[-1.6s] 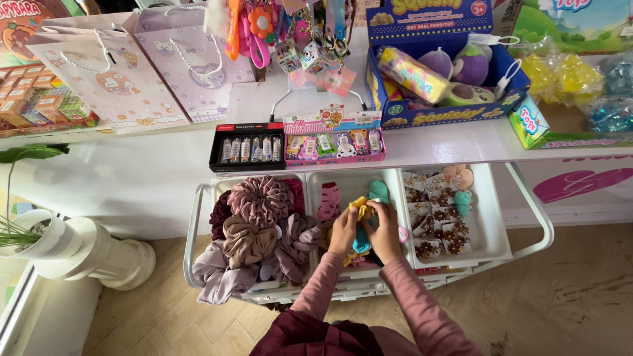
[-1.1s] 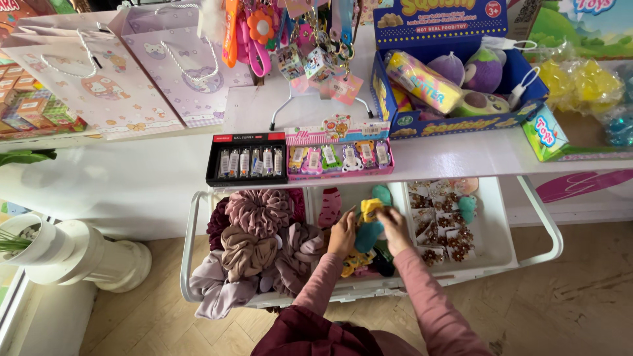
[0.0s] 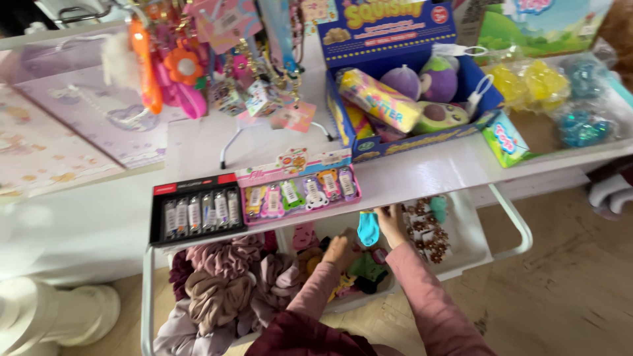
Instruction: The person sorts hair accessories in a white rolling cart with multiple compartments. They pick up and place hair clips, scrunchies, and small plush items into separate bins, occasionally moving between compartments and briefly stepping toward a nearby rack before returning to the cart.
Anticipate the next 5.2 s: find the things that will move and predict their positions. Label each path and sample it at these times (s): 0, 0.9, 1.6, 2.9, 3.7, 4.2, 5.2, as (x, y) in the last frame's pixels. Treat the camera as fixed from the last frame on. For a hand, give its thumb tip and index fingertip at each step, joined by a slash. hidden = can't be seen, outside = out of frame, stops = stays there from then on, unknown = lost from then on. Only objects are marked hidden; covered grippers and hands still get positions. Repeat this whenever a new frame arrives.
turquoise and yellow socks: (368, 227) (347, 232) stops
blue patterned socks: hidden hidden (343, 245) (324, 227) stops
yellow spotted socks: (342, 284) (342, 284) (342, 284) (342, 284) (342, 284) (342, 284) (329, 289)
tan fuzzy scrunchie: hidden hidden hidden (309, 264) (314, 264) (260, 229) (265, 244)
left hand: (361, 252)/(357, 239) (352, 292)/(350, 267) (316, 265)/(313, 258) (337, 300)/(328, 280) (338, 303)/(333, 285) (291, 291)/(288, 270) (306, 294)/(304, 277)
right hand: (374, 202)/(383, 195) (349, 222)/(343, 212) (351, 247)/(346, 229) (325, 220)/(335, 208) (318, 258)/(314, 246) (267, 241)/(264, 221) (319, 311)/(317, 288)

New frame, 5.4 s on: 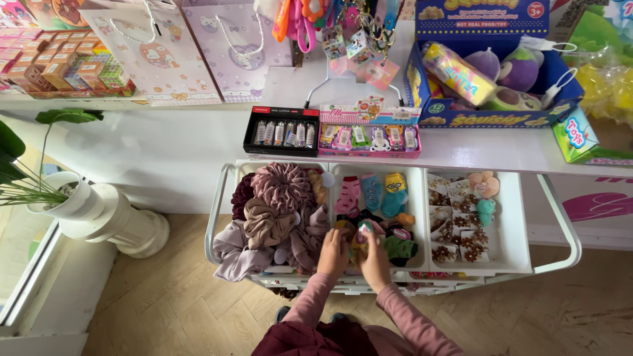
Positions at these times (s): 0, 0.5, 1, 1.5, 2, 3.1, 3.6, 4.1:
yellow spotted socks: (360, 245) (370, 221) (367, 224) (384, 216) (392, 202) (399, 187) (399, 187) hidden
green patterned socks: (399, 247) (399, 247) (399, 247) (399, 247) (399, 247) (378, 215) (392, 204) (394, 200)
left hand: (346, 240)/(347, 228) (349, 214)/(366, 212) (361, 216)/(363, 207) (378, 225)/(373, 214) (386, 247)/(385, 235) (377, 232)/(372, 217) (381, 218)/(373, 200) (381, 249)/(381, 233)
right hand: (360, 249)/(364, 230) (379, 232)/(382, 225) (381, 231)/(383, 224) (394, 214)/(391, 210) (398, 187)/(397, 183) (380, 224)/(379, 219) (397, 204)/(396, 202) (397, 185)/(409, 173)

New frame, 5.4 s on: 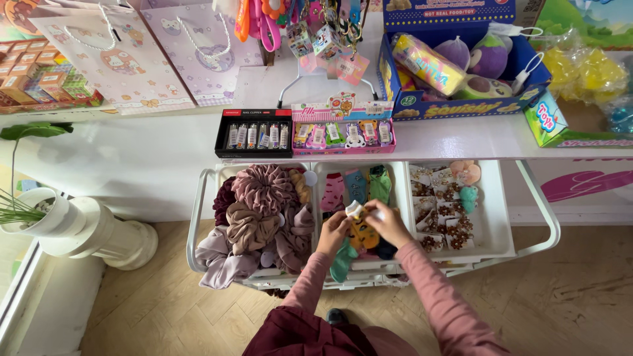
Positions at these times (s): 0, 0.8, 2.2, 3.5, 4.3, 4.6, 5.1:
yellow cartoon-face socks: (362, 229) (363, 226) (376, 191) (388, 184) stops
mint green socks: (342, 260) (342, 260) (345, 269) (367, 213) (364, 200) (366, 203) (360, 197)
left hand: (349, 217)/(353, 214) (355, 213)/(361, 210) (355, 235)/(352, 232) (366, 219)/(360, 203) (348, 201)/(344, 187) (354, 204)/(345, 188) (352, 211)/(351, 189)
right hand: (364, 218)/(365, 208) (377, 215)/(373, 207) (377, 175)/(383, 169) (375, 216)/(376, 209) (394, 204)/(393, 198) (386, 209)/(386, 204) (382, 210)/(382, 198)

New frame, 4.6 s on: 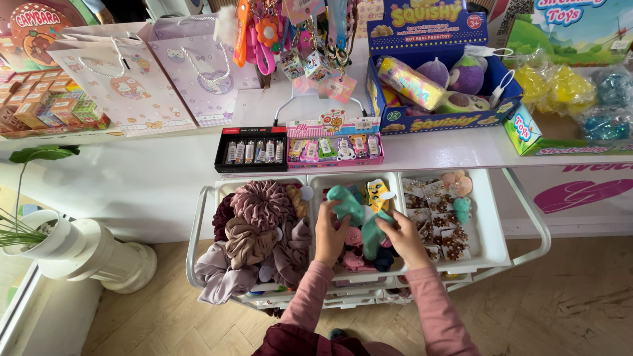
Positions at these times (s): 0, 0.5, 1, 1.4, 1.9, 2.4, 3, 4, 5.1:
mint green socks: (358, 215) (352, 208) (357, 210) (360, 210) (342, 217) (347, 229) (349, 206) (352, 200) (352, 200)
left hand: (348, 216)/(339, 201) (345, 222)/(343, 201) (342, 216)/(343, 206) (346, 222)/(346, 202) (342, 221)/(330, 208) (339, 234)/(335, 232) (342, 231)/(352, 236) (346, 266)/(343, 252) (338, 233)/(329, 223)
right hand: (379, 222)/(379, 218) (374, 222)/(374, 210) (377, 219)/(373, 216) (375, 216)/(380, 210) (349, 244)/(355, 232) (358, 238)/(363, 226) (358, 210)/(359, 205) (361, 252)/(363, 242) (348, 228)/(350, 216)

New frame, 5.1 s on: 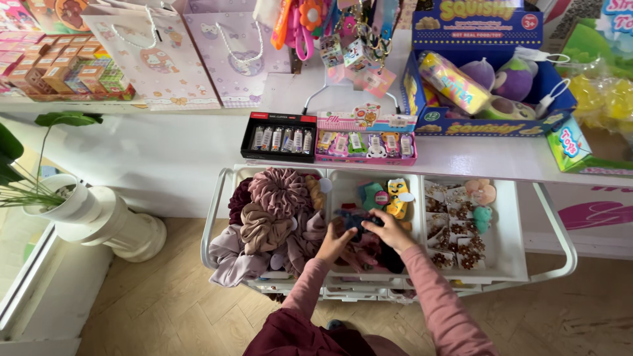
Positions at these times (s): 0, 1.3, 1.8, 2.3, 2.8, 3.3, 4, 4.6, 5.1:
dark navy socks: (354, 220) (366, 227) (372, 234) (379, 205) (350, 210) (344, 205) (346, 207) (347, 213) (350, 230)
pink socks with dark detail: hidden hidden hidden hidden hidden hidden (368, 252) (370, 260) (352, 196)
left hand: (353, 229)/(344, 217) (361, 220)/(363, 215) (366, 228)/(365, 229) (360, 243)/(352, 222) (353, 229)/(345, 208) (353, 240)/(349, 223) (351, 231)/(349, 217) (349, 237)/(349, 227) (362, 276)/(353, 245)
right hand: (363, 225)/(366, 213) (367, 236)/(381, 229) (379, 242)/(382, 232) (378, 210)/(376, 205) (352, 211)/(355, 199) (348, 209)/(346, 201) (372, 252)/(373, 245) (376, 257)/(372, 249) (356, 197)/(358, 192)

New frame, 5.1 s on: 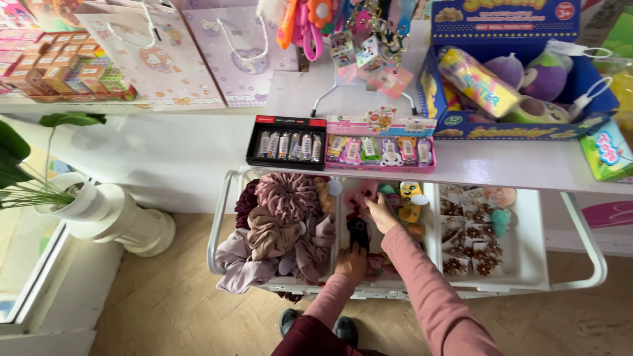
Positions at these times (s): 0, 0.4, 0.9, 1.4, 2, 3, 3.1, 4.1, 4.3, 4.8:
dusty pink folded socks: hidden hidden (364, 278) (388, 236) (394, 230) hidden hidden hidden hidden hidden
yellow and pink fuzzy scrunchie: hidden hidden hidden hidden hidden hidden hidden (379, 246) (380, 246) (355, 203)
left hand: (371, 277)/(362, 245) (361, 262)/(360, 251) (356, 252)/(355, 247) (357, 267)/(355, 261) (361, 262)/(358, 249) (323, 228)/(322, 215) (323, 231)/(321, 219) (365, 268)/(367, 249) (364, 267)/(366, 254) (367, 266)/(368, 262)
right hand: (364, 196)/(367, 189) (373, 230)/(374, 225) (365, 287)/(362, 272) (391, 233)/(388, 229) (392, 231)/(397, 219) (370, 266)/(359, 259) (372, 258)/(361, 254) (397, 235)/(401, 229) (380, 244)/(381, 234) (358, 205)/(356, 205)

